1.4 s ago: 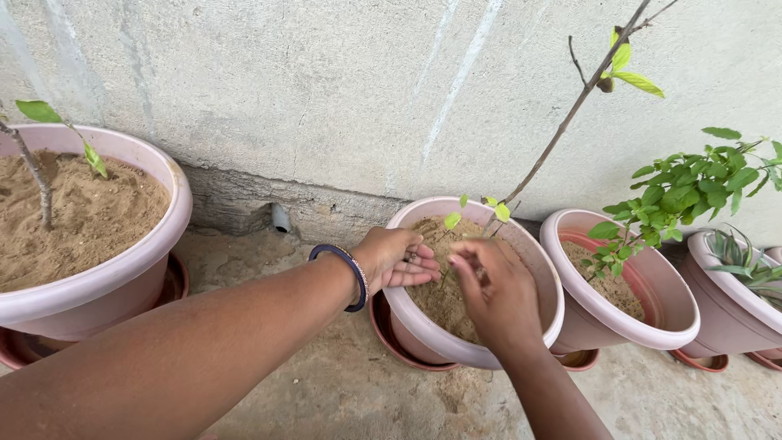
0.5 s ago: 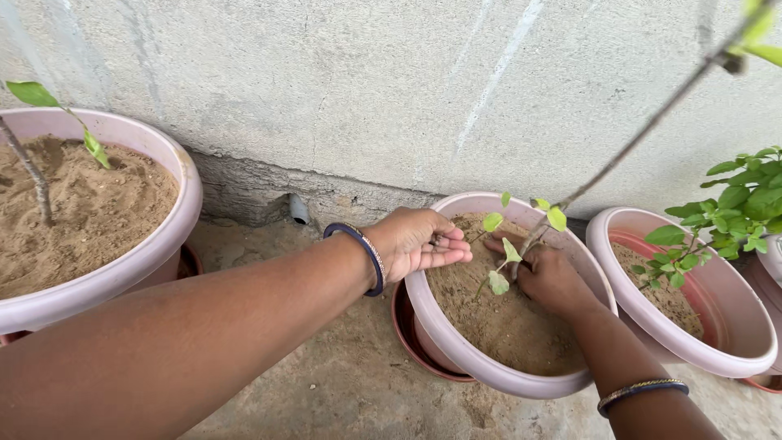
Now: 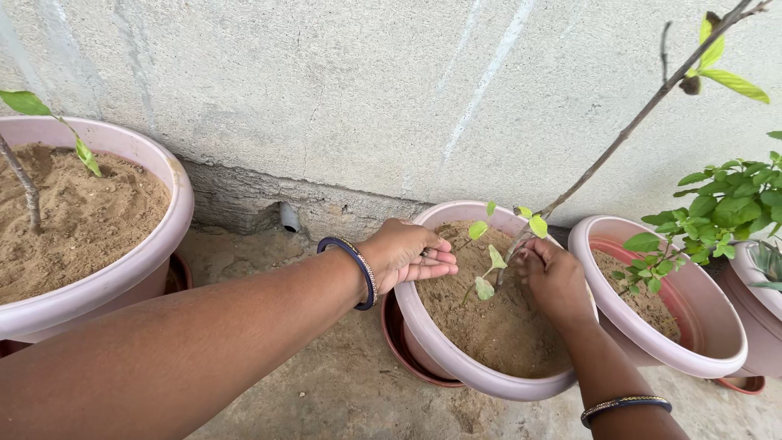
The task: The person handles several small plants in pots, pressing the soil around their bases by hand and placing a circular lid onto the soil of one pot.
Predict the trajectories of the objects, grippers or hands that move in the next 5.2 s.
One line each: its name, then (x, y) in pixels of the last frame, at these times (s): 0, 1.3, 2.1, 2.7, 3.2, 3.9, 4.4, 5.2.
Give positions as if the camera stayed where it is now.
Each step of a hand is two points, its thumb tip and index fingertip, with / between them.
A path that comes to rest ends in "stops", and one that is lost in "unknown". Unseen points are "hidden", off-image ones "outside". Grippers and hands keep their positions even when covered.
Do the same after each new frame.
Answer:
handful of small pebbles or seeds: (429, 253) hidden hidden hidden hidden (386, 248) hidden hidden
left hand: (441, 242)/(444, 249) (429, 248)/(440, 246) (433, 245)/(441, 247) (433, 249)/(442, 248) (432, 247)/(439, 246) (404, 222)/(409, 233) (405, 244)/(414, 238) (435, 291)/(441, 276)
right hand: (529, 256)/(521, 259) (527, 319)/(523, 310) (536, 293)/(526, 282) (513, 313)/(497, 299) (484, 316)/(483, 311) (421, 252)/(414, 227) (485, 328)/(475, 330) (513, 323)/(506, 321)

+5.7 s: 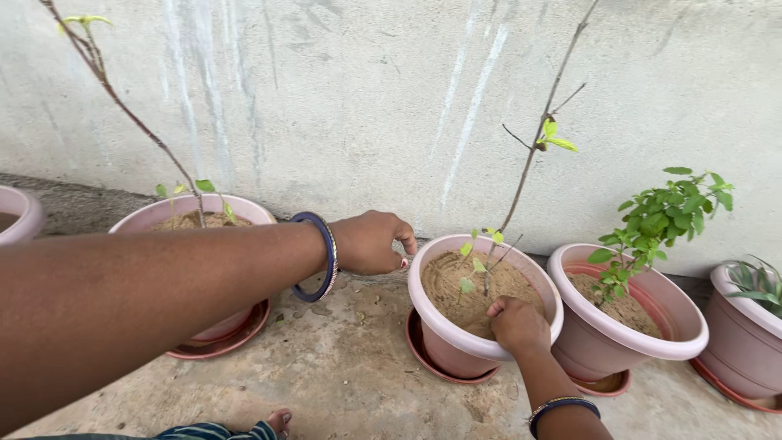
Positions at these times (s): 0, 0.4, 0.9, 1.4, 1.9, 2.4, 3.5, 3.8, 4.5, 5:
left hand: (403, 267)/(409, 257) (436, 266)/(440, 254) (438, 294)/(450, 279) (438, 288)/(449, 270) (440, 287)/(453, 267) (448, 281)/(460, 266) (454, 279)/(459, 275) (453, 279)/(459, 274) (450, 277)/(462, 271) (447, 261)/(461, 254)
right hand: (498, 315)/(492, 312) (491, 293)/(492, 295) (472, 330)/(469, 320) (468, 314)/(468, 309) (467, 309)/(471, 304) (479, 302)/(481, 295) (481, 295)/(476, 283) (483, 296)/(477, 283) (490, 298)/(489, 292) (485, 288)/(484, 280)

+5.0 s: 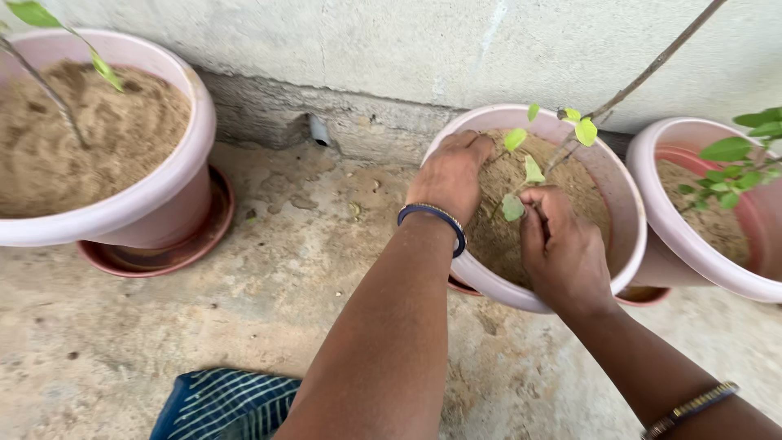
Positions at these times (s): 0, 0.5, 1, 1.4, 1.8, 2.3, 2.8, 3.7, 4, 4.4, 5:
left hand: (470, 161)/(492, 150) (433, 172)/(434, 143) (396, 138)/(409, 141) (395, 119)/(396, 136) (420, 119)/(428, 125) (477, 138)/(480, 136) (489, 169)/(491, 159) (486, 175)/(489, 159) (484, 176)/(489, 162) (479, 175)/(488, 162) (479, 179)/(488, 169)
right hand: (530, 211)/(529, 199) (516, 223)/(518, 209) (434, 164)/(426, 124) (545, 244)/(541, 247) (495, 262)/(489, 221) (543, 242)/(534, 229) (556, 249)/(551, 248) (568, 213)/(551, 211) (582, 210)/(570, 207) (563, 224)/(555, 219) (569, 227)/(551, 225)

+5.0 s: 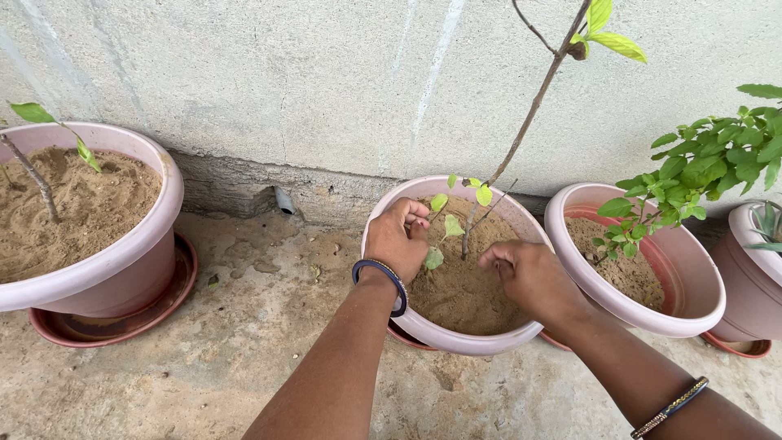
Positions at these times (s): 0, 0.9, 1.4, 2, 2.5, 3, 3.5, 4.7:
left hand: (418, 226)/(426, 218) (434, 228)/(431, 223) (431, 242)/(431, 217) (436, 249)/(437, 217) (433, 249)/(437, 215) (431, 234)/(433, 224) (431, 224)/(430, 220) (433, 227)/(430, 224)
right hand: (498, 266)/(484, 265) (483, 263)/(477, 249) (458, 277)/(439, 246) (458, 275)/(440, 247) (465, 275)/(449, 264) (465, 289)/(452, 270) (509, 265)/(498, 257) (464, 319)/(460, 313)

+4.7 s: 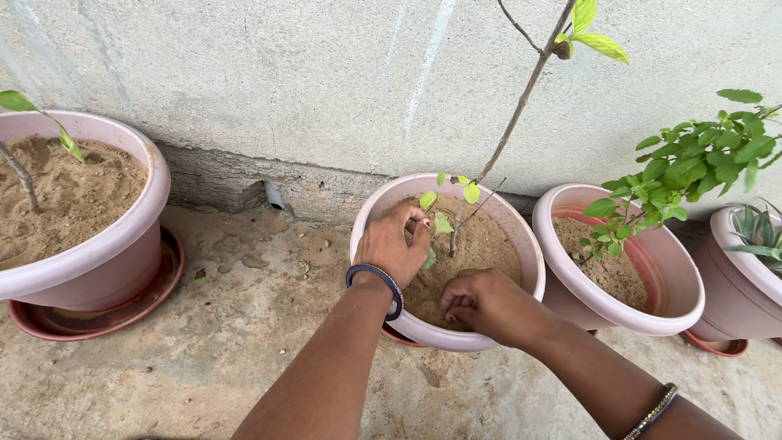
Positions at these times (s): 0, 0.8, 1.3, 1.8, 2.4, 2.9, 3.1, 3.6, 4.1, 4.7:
left hand: (422, 226)/(421, 224) (423, 228)/(421, 224) (423, 228)/(423, 226) (423, 229)/(423, 227) (419, 231)/(421, 226) (421, 227)/(420, 226) (414, 221)/(413, 213) (414, 219)/(411, 214) (415, 219)/(411, 216) (391, 213)/(401, 224)
right hand: (452, 318)/(449, 313) (477, 290)/(469, 290) (479, 281)/(479, 285) (509, 256)/(492, 236) (512, 255)/(494, 253) (481, 261)/(479, 259) (496, 232)/(472, 221) (467, 223)/(470, 220) (465, 229)/(465, 225) (436, 219)/(420, 205)

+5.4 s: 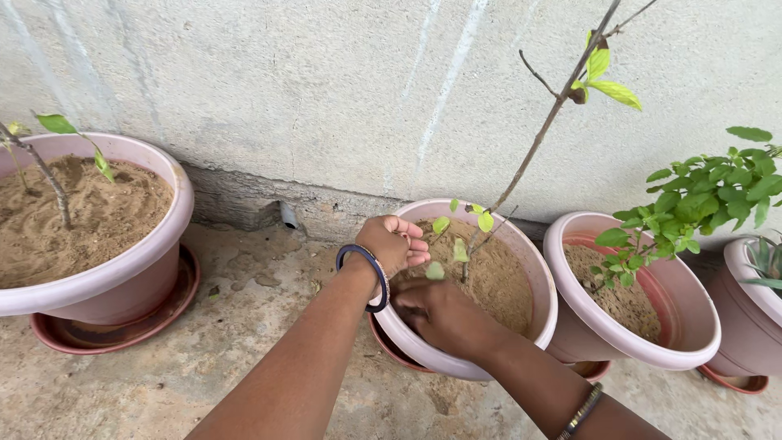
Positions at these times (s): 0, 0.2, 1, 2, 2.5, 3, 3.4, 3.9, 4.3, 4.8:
left hand: (406, 237)/(419, 236) (408, 247)/(421, 248) (407, 243)/(422, 246) (414, 242)/(423, 245) (415, 244)/(423, 248) (409, 251)/(419, 257) (408, 246)/(414, 255) (376, 229)/(385, 227) (385, 232)/(387, 235) (365, 241)/(367, 238)
right hand: (416, 318)/(397, 310) (433, 328)/(430, 329) (472, 300)/(467, 310) (436, 321)/(432, 328) (482, 316)/(483, 324) (472, 270)/(470, 272) (468, 281)/(478, 287) (480, 316)/(475, 316) (487, 338)/(484, 330) (481, 319)/(495, 319)

